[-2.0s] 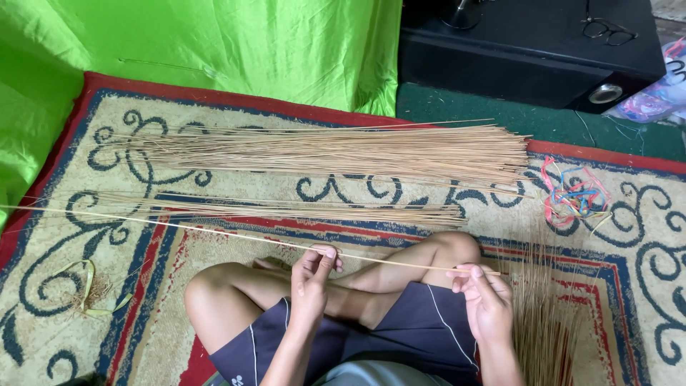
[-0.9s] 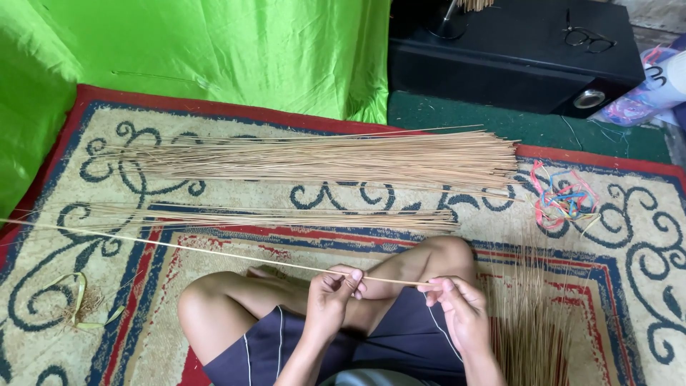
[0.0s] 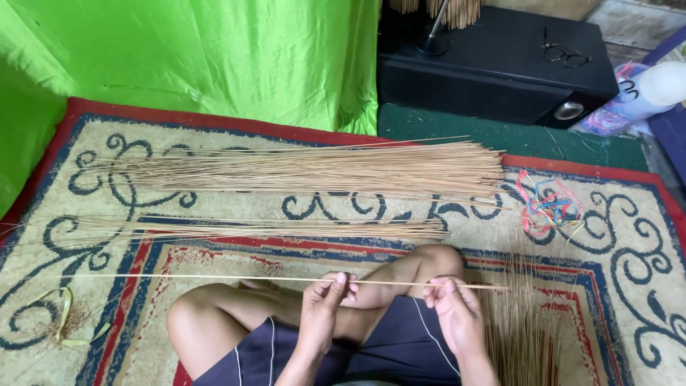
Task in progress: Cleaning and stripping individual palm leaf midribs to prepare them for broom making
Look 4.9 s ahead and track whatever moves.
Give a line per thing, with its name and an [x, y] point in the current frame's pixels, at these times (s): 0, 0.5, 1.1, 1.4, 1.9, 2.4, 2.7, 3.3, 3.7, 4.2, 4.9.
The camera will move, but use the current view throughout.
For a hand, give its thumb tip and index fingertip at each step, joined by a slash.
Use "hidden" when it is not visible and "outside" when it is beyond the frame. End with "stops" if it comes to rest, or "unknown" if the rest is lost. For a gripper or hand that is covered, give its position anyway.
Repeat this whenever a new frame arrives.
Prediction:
thin palm leaf midrib: [263, 278] [303, 279] [347, 285] [363, 288] [380, 278] [402, 297] [420, 282] [442, 293] [454, 282] [461, 296] [457, 295]
left hand: [343, 276]/[359, 278] [338, 271]/[358, 280] [358, 279]/[373, 289] [343, 275]/[358, 285] [327, 272]/[342, 276] [356, 285]/[370, 294] [336, 274]/[355, 279] [343, 275]/[362, 285] [335, 271]/[352, 275] [334, 270]/[356, 285] [348, 277]/[371, 285]
right hand: [450, 283]/[433, 281] [489, 284]/[474, 282] [431, 301]/[415, 297] [450, 294]/[434, 293] [483, 283]/[472, 276] [435, 294]/[418, 297] [471, 281]/[453, 279] [453, 289]/[437, 290] [478, 282]/[461, 273] [444, 292]/[424, 294] [427, 295]/[415, 288]

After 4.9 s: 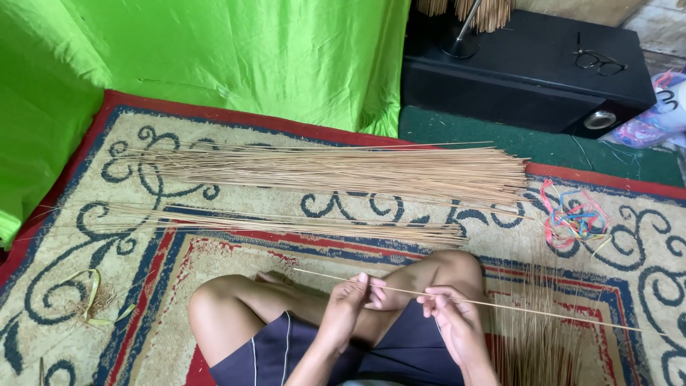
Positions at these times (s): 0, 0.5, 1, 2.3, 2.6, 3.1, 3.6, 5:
thin palm leaf midrib: [472, 301] [493, 305] [454, 291] [390, 272] [378, 276] [331, 258] [276, 238] [313, 205]
left hand: [363, 276]/[385, 286] [344, 270]/[362, 289] [312, 260]/[330, 265] [282, 254]/[296, 257] [308, 261]/[325, 264] [324, 257]/[333, 256] [265, 238]/[272, 237] [316, 199]/[312, 203]
right hand: [441, 299]/[429, 292] [437, 305]/[424, 300] [476, 296]/[457, 285] [496, 288]/[480, 279] [480, 290]/[468, 284] [456, 283]/[442, 274] [505, 266]/[499, 257] [481, 212]/[481, 206]

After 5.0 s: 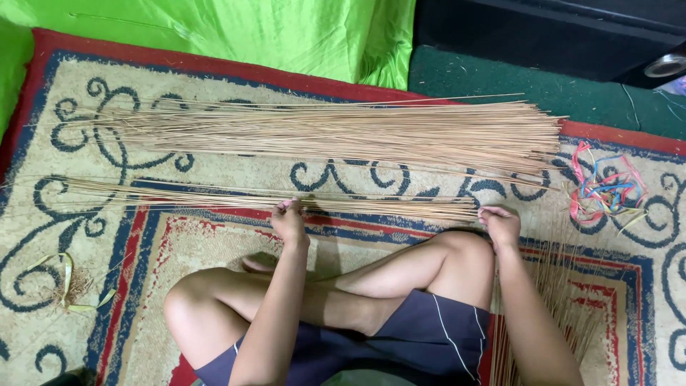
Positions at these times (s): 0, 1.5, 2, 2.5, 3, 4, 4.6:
thin palm leaf midrib: hidden hidden hidden [325, 167] [318, 166] [297, 250] [198, 306]
left hand: [294, 197]/[290, 202] [297, 201]/[301, 201] [310, 183]/[317, 181] [316, 165]/[316, 167] [297, 162]/[297, 164] [263, 256]/[260, 247] [380, 342]/[376, 335]
right hand: [481, 211]/[483, 204] [486, 207]/[485, 202] [449, 182]/[448, 175] [448, 182]/[446, 178] [459, 184]/[463, 181] [552, 311]/[583, 312] [437, 341]/[435, 329]

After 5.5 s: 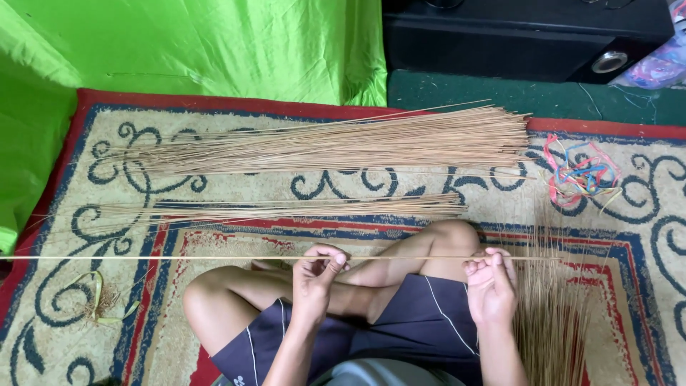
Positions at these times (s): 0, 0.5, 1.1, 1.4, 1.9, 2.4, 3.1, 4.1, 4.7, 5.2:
thin palm leaf midrib: [263, 257] [282, 250] [309, 253] [322, 256] [341, 255] [271, 247] [372, 255] [398, 258] [409, 265] [432, 260]
left hand: [343, 259]/[343, 255] [328, 249]/[334, 254] [317, 246]/[317, 248] [333, 253]/[331, 254] [315, 248]/[322, 251] [231, 239]/[239, 240] [310, 246]/[322, 250] [324, 249]/[336, 258] [326, 251]/[345, 264] [307, 247]/[326, 253]
right hand: [496, 258]/[490, 252] [456, 256]/[443, 255] [502, 251]/[493, 244] [480, 256]/[468, 249] [477, 255]/[462, 252] [522, 254]/[503, 250] [465, 255]/[452, 250] [470, 257]/[454, 253] [445, 264]/[427, 263] [460, 263]/[447, 253]

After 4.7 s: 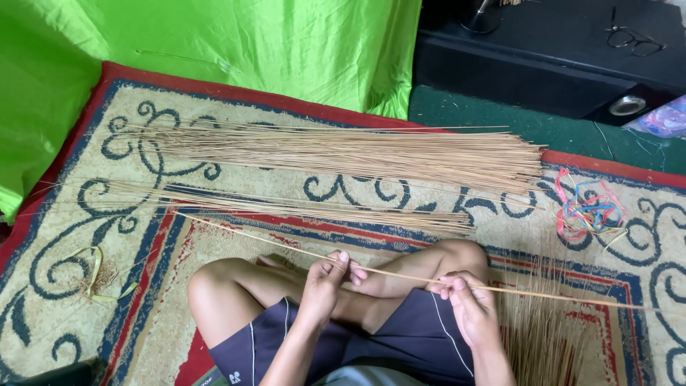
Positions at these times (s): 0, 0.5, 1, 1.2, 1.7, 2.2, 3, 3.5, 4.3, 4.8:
thin palm leaf midrib: [423, 279] [447, 277] [474, 297] [475, 299] [488, 298] [461, 296] [440, 282] [425, 269] [418, 276] [412, 276]
left hand: [344, 254]/[360, 270] [325, 248]/[343, 256] [338, 257]/[356, 274] [337, 257]/[355, 276] [334, 259]/[363, 279] [320, 249]/[346, 270] [357, 262]/[365, 268] [323, 244]/[335, 251] [353, 261]/[362, 265] [343, 260]/[354, 262]
right hand: [458, 282]/[440, 280] [473, 283]/[460, 272] [452, 290]/[432, 289] [453, 293]/[433, 293] [442, 289]/[424, 283] [446, 289]/[425, 283] [450, 283]/[436, 277] [475, 280]/[459, 271] [464, 284]/[446, 271] [470, 285]/[450, 278]

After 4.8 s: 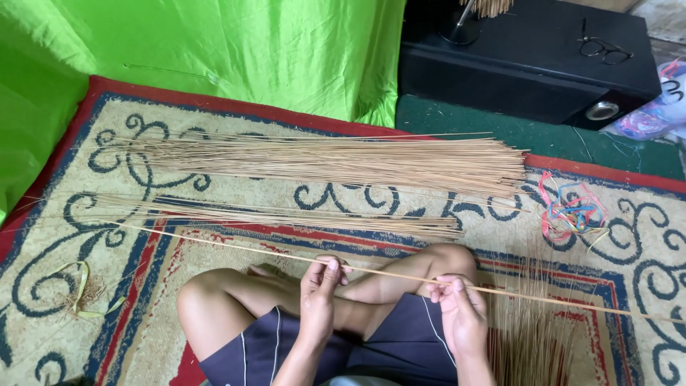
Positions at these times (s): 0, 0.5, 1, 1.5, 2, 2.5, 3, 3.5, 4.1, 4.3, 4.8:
thin palm leaf midrib: [402, 277] [392, 272] [354, 264] [324, 267] [314, 258] [299, 259] [279, 253] [277, 256] [270, 255] [265, 255] [261, 253]
left hand: [334, 264]/[345, 265] [342, 264]/[348, 266] [332, 259]/[339, 261] [349, 269]/[352, 271] [319, 257]/[327, 256] [346, 263]/[352, 266] [333, 260]/[337, 258] [337, 262]/[342, 263] [335, 262]/[339, 261] [346, 265]/[348, 261] [339, 265]/[340, 261]
right hand: [459, 283]/[439, 277] [451, 276]/[434, 273] [459, 281]/[448, 269] [432, 288]/[420, 280] [466, 280]/[448, 272] [452, 281]/[434, 276] [469, 278]/[452, 272] [456, 279]/[439, 274] [486, 280]/[467, 275] [476, 276]/[460, 274] [466, 281]/[452, 270]

